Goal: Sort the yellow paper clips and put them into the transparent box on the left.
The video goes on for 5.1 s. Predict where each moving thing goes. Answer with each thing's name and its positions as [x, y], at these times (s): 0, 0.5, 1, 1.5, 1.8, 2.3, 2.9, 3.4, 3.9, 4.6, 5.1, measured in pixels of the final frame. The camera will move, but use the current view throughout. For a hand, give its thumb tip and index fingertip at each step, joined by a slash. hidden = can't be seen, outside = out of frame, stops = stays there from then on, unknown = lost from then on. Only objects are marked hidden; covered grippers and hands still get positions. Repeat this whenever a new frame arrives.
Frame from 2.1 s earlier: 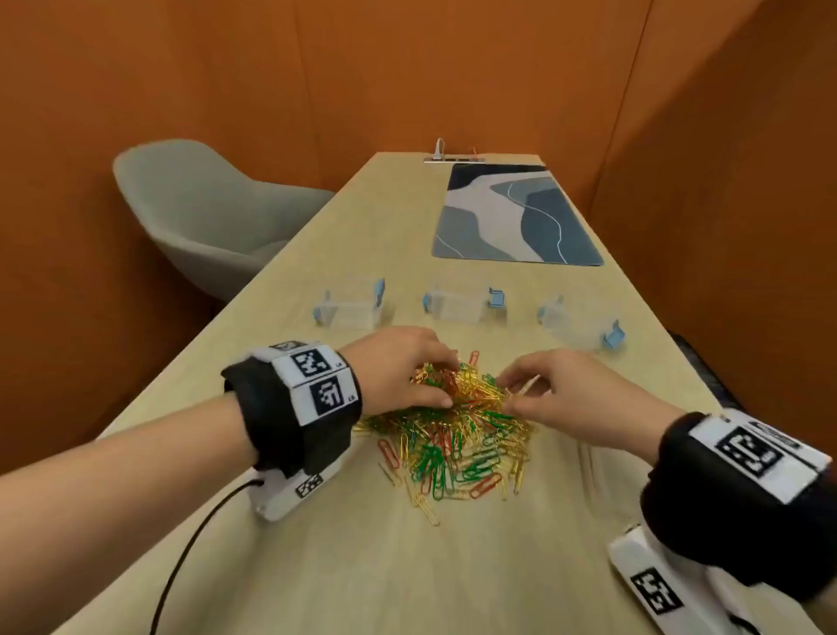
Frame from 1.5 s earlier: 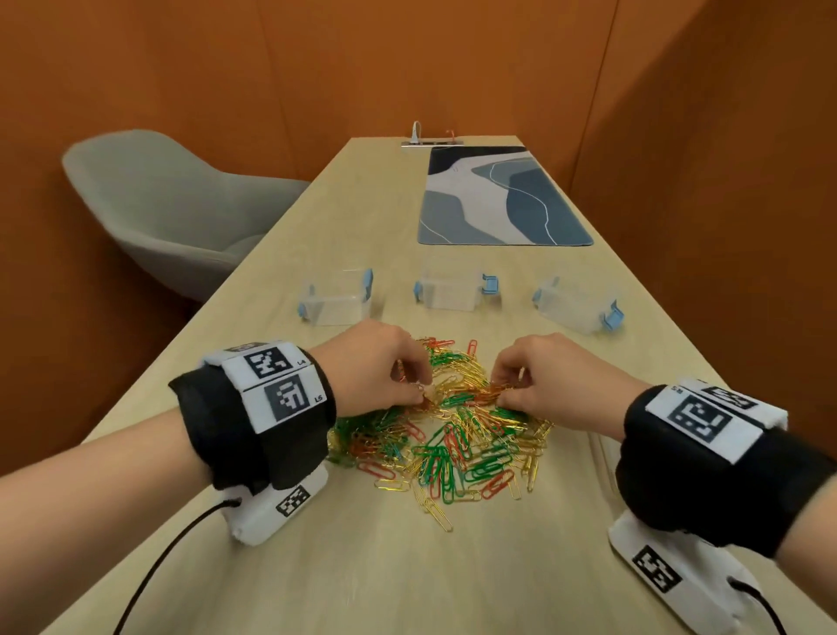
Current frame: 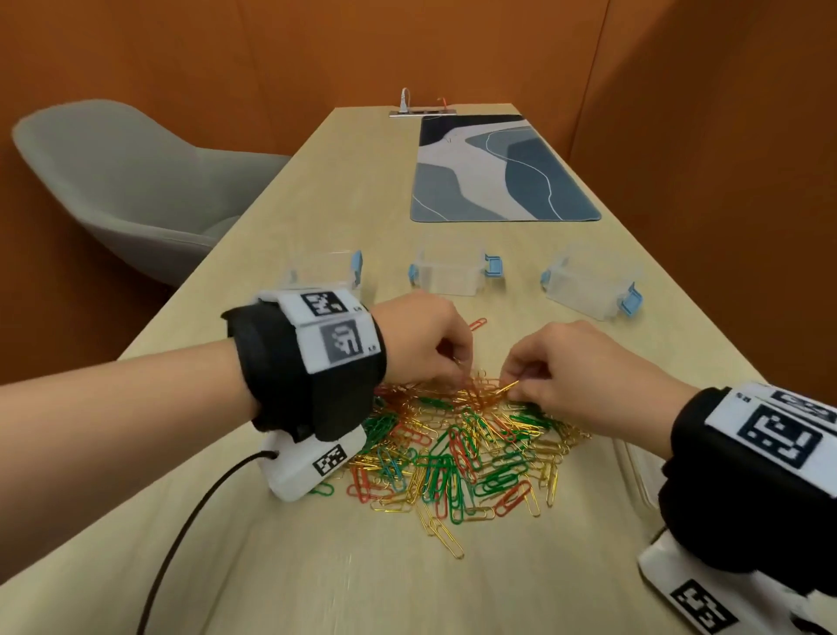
bunch of yellow paper clips: hidden [417, 367] [452, 384] hidden hidden hidden hidden [483, 397] [450, 398] [365, 365] [295, 357]
left hand: [470, 379]/[469, 373] [438, 339]/[457, 354] [467, 322]/[489, 373] [505, 460]/[516, 429] [494, 404]/[489, 392] [510, 407]/[503, 370] [487, 357]/[478, 387] [495, 334]/[524, 398] [478, 364]/[498, 398] [438, 337]/[403, 355] [371, 323]/[325, 337]
right hand: [501, 393]/[494, 389] [513, 365]/[501, 366] [463, 367]/[451, 350] [552, 460]/[519, 399] [528, 429]/[527, 393] [532, 480]/[518, 391] [530, 399]/[520, 381] [494, 375]/[479, 343] [515, 444]/[515, 436] [466, 450]/[456, 393] [412, 453]/[399, 384]

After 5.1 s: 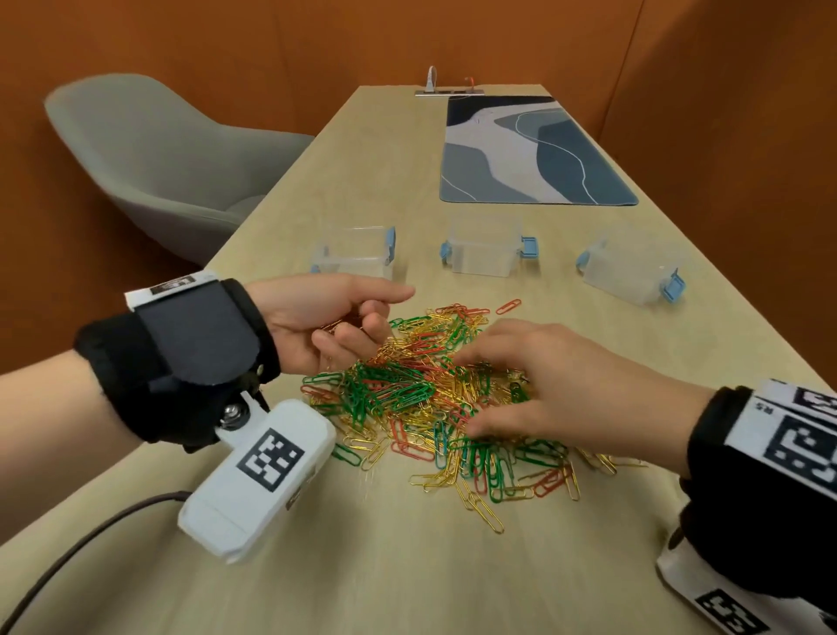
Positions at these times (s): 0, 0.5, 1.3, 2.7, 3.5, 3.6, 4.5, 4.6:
bunch of yellow paper clips: [337, 326] [352, 353] [382, 353] [405, 398] [346, 373] [341, 375] [339, 378] [338, 381]
left hand: [412, 295]/[368, 307] [396, 346]/[374, 343] [403, 297]/[443, 344] [439, 462]/[442, 431] [379, 358]/[367, 369] [382, 354]/[361, 361] [387, 351]/[378, 375] [392, 346]/[365, 371]
right hand: [452, 427]/[436, 360] [451, 402]/[438, 367] [454, 351]/[445, 348] [445, 436]/[432, 418] [417, 509]/[413, 460] [425, 490]/[422, 473] [421, 477]/[416, 474] [423, 470]/[430, 477]

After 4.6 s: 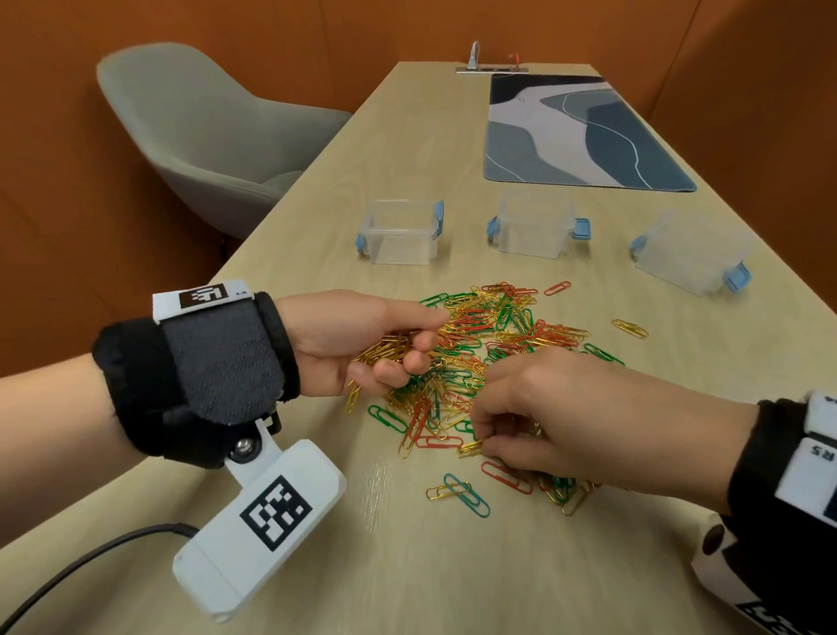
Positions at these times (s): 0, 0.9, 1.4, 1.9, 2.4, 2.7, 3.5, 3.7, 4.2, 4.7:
bunch of yellow paper clips: [386, 350] [414, 279] [409, 262] [404, 248] stops
left hand: [446, 316]/[421, 338] [470, 271]/[441, 280] [426, 103]/[424, 143] [426, 149]/[436, 185] [420, 366]/[424, 330] [472, 311]/[465, 284] [419, 289]/[433, 293] [408, 305]/[422, 288] [382, 332]/[386, 329] [407, 341]/[407, 330]
right hand: [476, 441]/[480, 448] [503, 354]/[495, 343] [519, 357]/[532, 349] [508, 402]/[503, 328] [508, 405]/[493, 362] [519, 352]/[518, 325] [517, 357]/[515, 368] [484, 385]/[456, 339] [489, 379]/[468, 353] [495, 388]/[483, 373]

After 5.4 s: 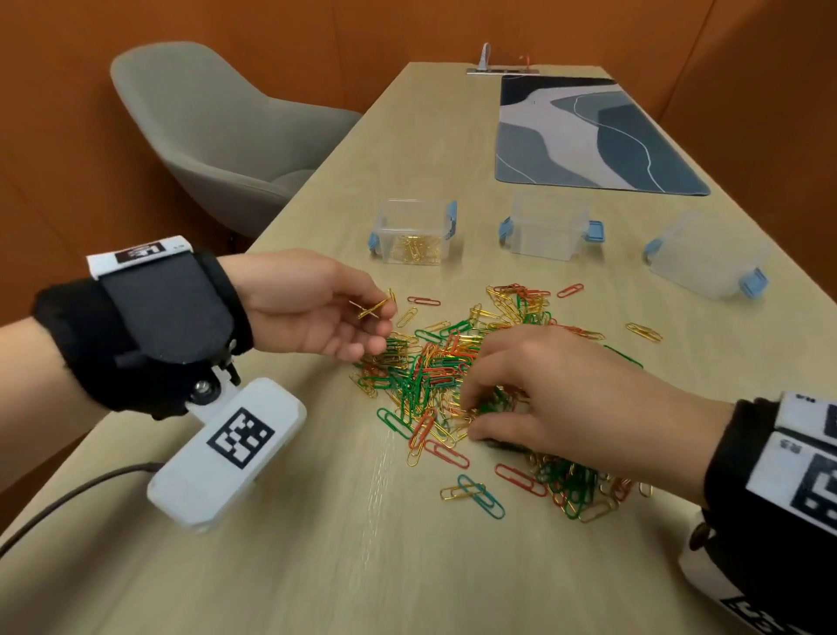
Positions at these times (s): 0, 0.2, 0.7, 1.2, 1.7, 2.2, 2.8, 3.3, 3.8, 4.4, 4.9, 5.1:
bunch of yellow paper clips: [370, 309] [377, 331] [371, 370] [420, 386] hidden hidden hidden hidden hidden [337, 362] [378, 373] [375, 383]
left hand: [385, 300]/[391, 315] [390, 307]/[402, 338] [404, 348]/[416, 373] [455, 325]/[454, 379] [382, 287]/[384, 312] [421, 364]/[413, 352] [417, 414]/[425, 386] [407, 357]/[405, 347] [412, 411]/[403, 402] [356, 345]/[368, 353] [416, 426]/[415, 404] [410, 421]/[400, 416]
right hand: [454, 427]/[447, 406] [460, 412]/[453, 399] [455, 386]/[454, 390] [443, 344]/[421, 331] [446, 391]/[423, 367] [434, 369]/[407, 331] [423, 417]/[411, 396] [423, 409]/[423, 389] [416, 429]/[389, 383] [425, 394]/[444, 402] [419, 427]/[412, 409] [425, 423]/[428, 418]

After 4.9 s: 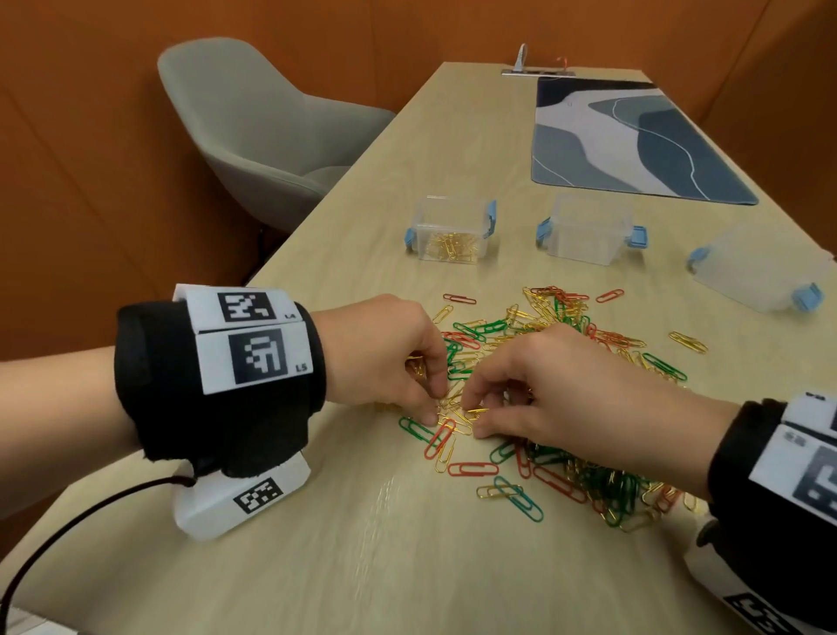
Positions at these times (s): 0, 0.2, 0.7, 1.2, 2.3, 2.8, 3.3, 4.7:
bunch of yellow paper clips: [417, 367] [413, 377] [382, 334] [382, 356] [390, 344] [423, 266] [448, 208] hidden
left hand: [454, 422]/[453, 400] [447, 417]/[437, 411] [419, 317]/[383, 313] [424, 355]/[411, 346] [439, 323]/[415, 330] [475, 286]/[454, 291] [473, 138]/[481, 177] [351, 281]/[363, 277]
right hand: [458, 423]/[450, 405] [464, 419]/[467, 415] [450, 430]/[430, 398] [459, 411]/[421, 376] [464, 367]/[470, 375] [502, 322]/[494, 312] [626, 351]/[653, 332] [556, 459]/[541, 390]

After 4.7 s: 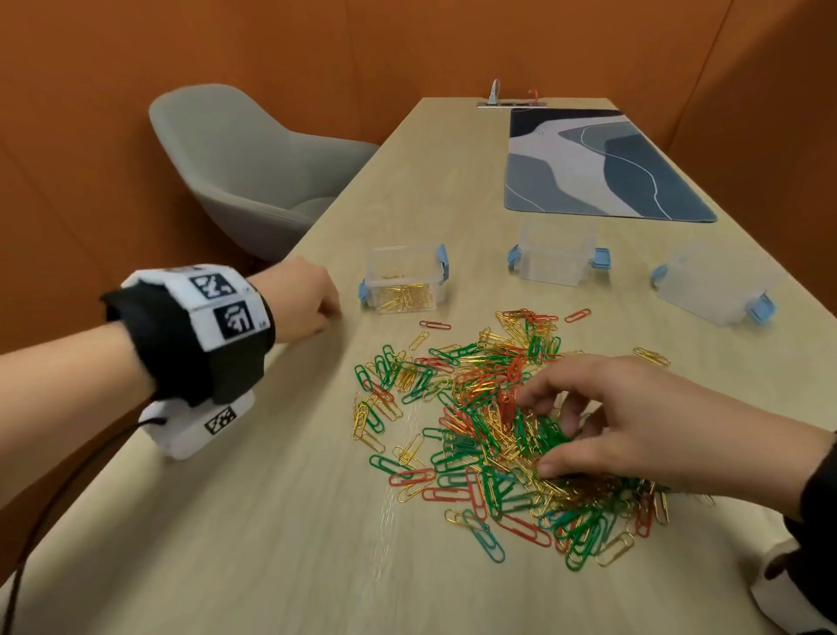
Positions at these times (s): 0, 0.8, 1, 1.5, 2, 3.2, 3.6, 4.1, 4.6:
bunch of yellow paper clips: hidden hidden hidden [564, 474] [560, 419] [511, 404] [506, 411] [501, 418] [496, 425]
left hand: [331, 312]/[343, 307] [455, 383]/[461, 370] [499, 452]/[517, 417] [513, 473]/[523, 453] [528, 487]/[541, 446] [516, 387]/[534, 406] [577, 448]/[548, 454] [551, 491]/[565, 453] [523, 475]/[517, 462]
right hand: [523, 477]/[507, 410] [533, 396]/[518, 400] [519, 419]/[521, 411] [551, 515]/[545, 482] [547, 431]/[540, 425] [525, 415]/[509, 403] [563, 480]/[542, 453] [551, 503]/[534, 457] [548, 488]/[558, 481]

